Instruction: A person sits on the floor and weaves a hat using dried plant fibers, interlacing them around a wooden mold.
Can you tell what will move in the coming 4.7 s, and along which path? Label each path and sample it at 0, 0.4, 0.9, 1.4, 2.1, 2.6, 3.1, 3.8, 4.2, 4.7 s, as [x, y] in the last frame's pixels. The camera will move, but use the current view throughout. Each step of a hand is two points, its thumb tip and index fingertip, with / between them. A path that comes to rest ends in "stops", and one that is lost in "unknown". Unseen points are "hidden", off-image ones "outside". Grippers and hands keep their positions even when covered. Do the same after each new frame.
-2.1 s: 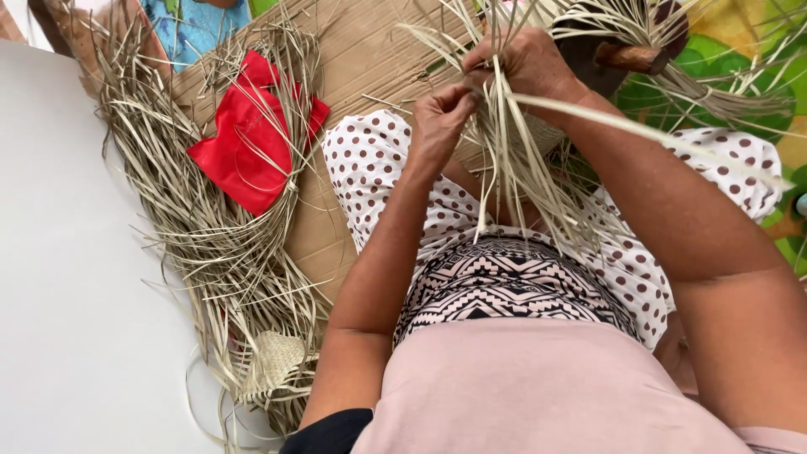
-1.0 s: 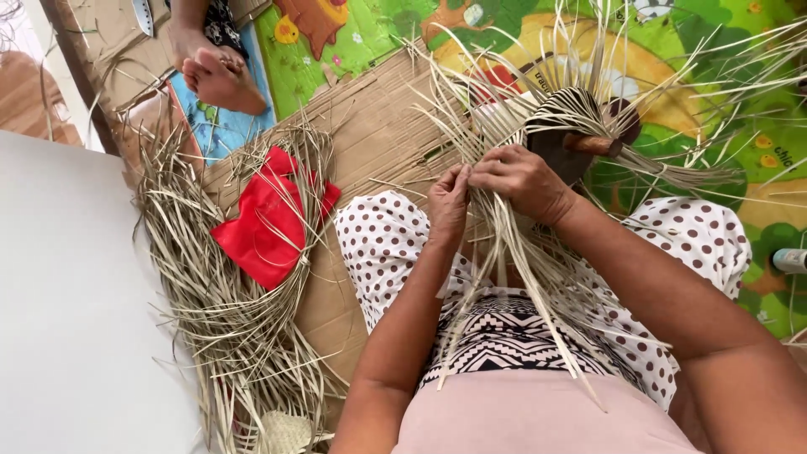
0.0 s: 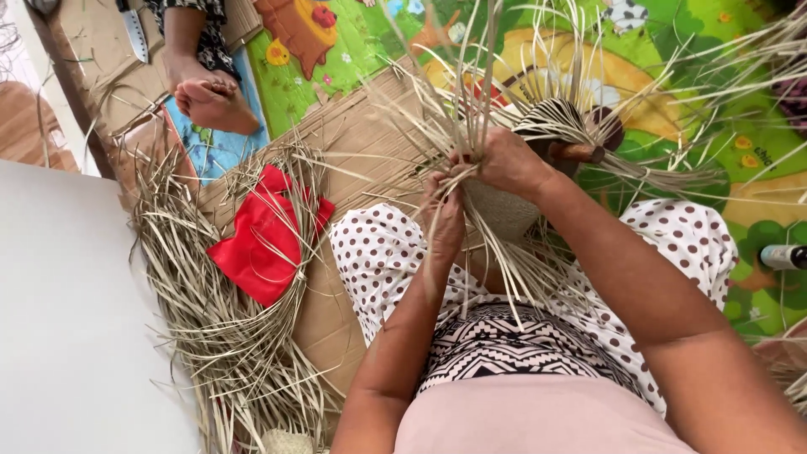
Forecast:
left hand: [462, 176]/[460, 170] [466, 172]/[470, 175] [466, 173]/[463, 172] [470, 176]/[470, 180] [467, 166]/[468, 169] [471, 167]/[472, 170] [476, 161]/[475, 165] [469, 165]/[469, 170] [470, 162]/[474, 165] [476, 159]/[476, 159]
right hand: [456, 168]/[468, 167] [472, 182]/[472, 179] [464, 173]/[470, 170] [445, 148]/[446, 143] [479, 169]/[477, 164] [464, 161]/[469, 157] [466, 159]/[468, 156] [456, 135]/[437, 123] [483, 176]/[479, 176] [475, 154]/[482, 147]

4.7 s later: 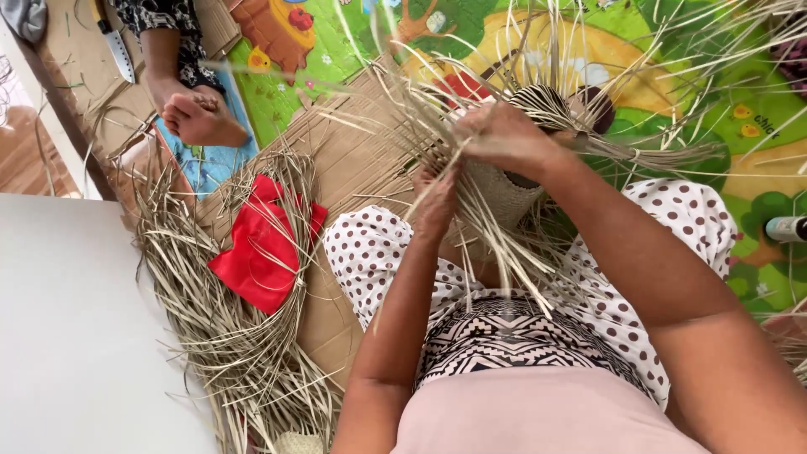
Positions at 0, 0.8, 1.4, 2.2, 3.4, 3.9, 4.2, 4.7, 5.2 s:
right hand: [459, 150]/[465, 143] [461, 155]/[468, 151] [447, 128]/[443, 122] [475, 152]/[470, 150] [457, 139]/[460, 140] [477, 148]/[474, 151] [448, 122]/[437, 115] [481, 132]/[476, 131] [476, 141]/[480, 139]

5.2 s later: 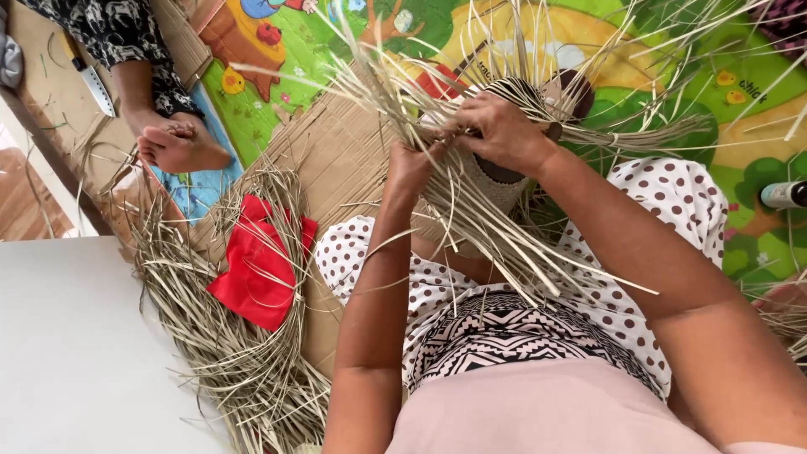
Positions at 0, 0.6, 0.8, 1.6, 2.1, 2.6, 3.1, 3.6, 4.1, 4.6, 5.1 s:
left hand: [450, 144]/[446, 143] [454, 137]/[452, 148] [452, 139]/[449, 138] [448, 133]/[445, 136] [456, 135]/[449, 132] [458, 136]/[453, 132] [458, 137]/[454, 132] [451, 133]/[446, 122] [460, 132]/[451, 129] [455, 134]/[452, 128] [463, 129]/[456, 133]
right hand: [453, 138]/[457, 136] [436, 112]/[434, 108] [452, 127]/[450, 125] [452, 119]/[451, 115] [473, 131]/[470, 137] [477, 117]/[474, 117] [434, 87]/[424, 90] [445, 104]/[434, 101] [473, 164]/[471, 166] [494, 113]/[484, 109] [457, 42]/[458, 38]

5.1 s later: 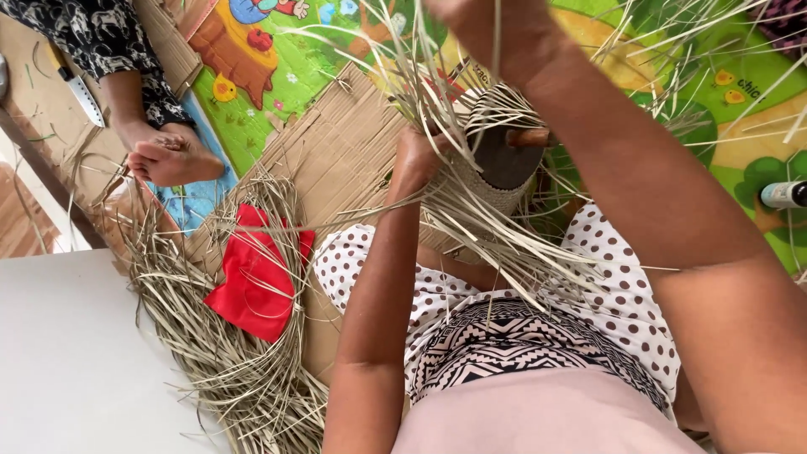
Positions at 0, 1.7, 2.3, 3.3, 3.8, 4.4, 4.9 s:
left hand: [461, 133]/[453, 137] [476, 209]/[458, 200] [472, 139]/[459, 147] [465, 136]/[453, 139] [476, 134]/[466, 139] [439, 157]/[444, 174] [345, 173]/[320, 164]
right hand: [453, 48]/[455, 43] [556, 209]/[546, 211] [529, 81]/[524, 88] [610, 121]/[602, 87] [477, 129]/[472, 124] [418, 238]/[412, 238] [405, 256]/[401, 252]

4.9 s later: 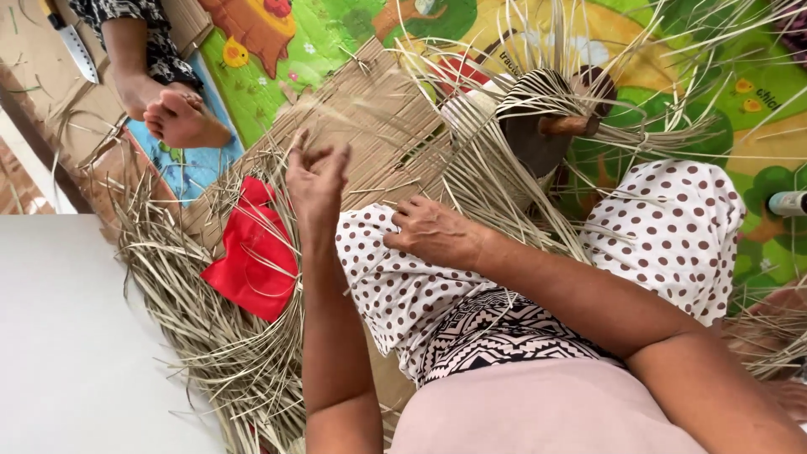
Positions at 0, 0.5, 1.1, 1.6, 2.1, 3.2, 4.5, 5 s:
partly woven straw hat with loose fiber strands: [487, 164] [486, 166] [479, 168] [475, 178] [471, 178] [472, 189] [479, 191] [472, 187]
left hand: [350, 150]/[323, 138] [436, 171]/[440, 171] [428, 171]/[431, 169] [432, 177]/[434, 170] [431, 173]/[433, 164] [429, 164]/[427, 164] [433, 155]/[436, 159] [439, 158]/[433, 153]
right hand: [405, 240]/[401, 236] [400, 244]/[400, 244] [515, 183]/[519, 136] [432, 163]/[430, 159] [423, 164]/[425, 162] [434, 172]/[446, 169] [443, 170]/[444, 162] [413, 136]/[418, 133]

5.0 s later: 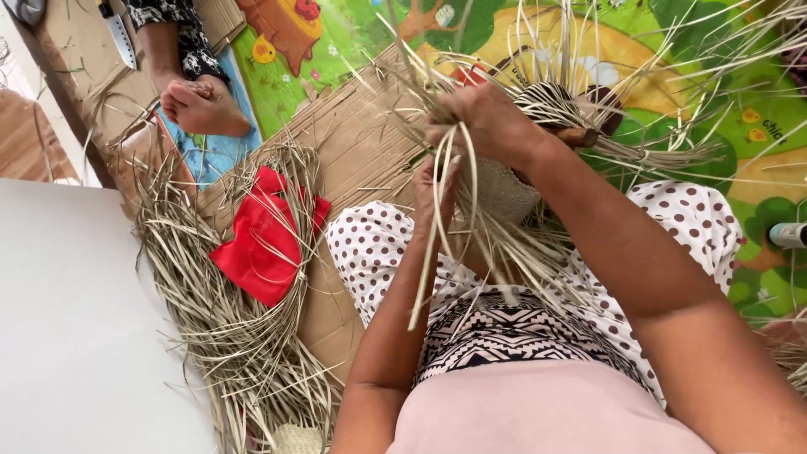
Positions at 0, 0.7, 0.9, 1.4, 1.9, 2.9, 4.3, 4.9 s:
left hand: [457, 160]/[453, 155] [461, 156]/[461, 161] [460, 149]/[464, 148] [465, 151]/[465, 149] [460, 151]/[462, 154] [461, 146]/[457, 146] [482, 139]/[479, 138] [480, 144]/[475, 148]
right hand: [435, 136]/[441, 134] [432, 125]/[431, 121] [460, 148]/[476, 144] [442, 132]/[447, 127] [467, 156]/[468, 150] [463, 140]/[460, 138] [482, 135]/[483, 126] [462, 110]/[466, 113]

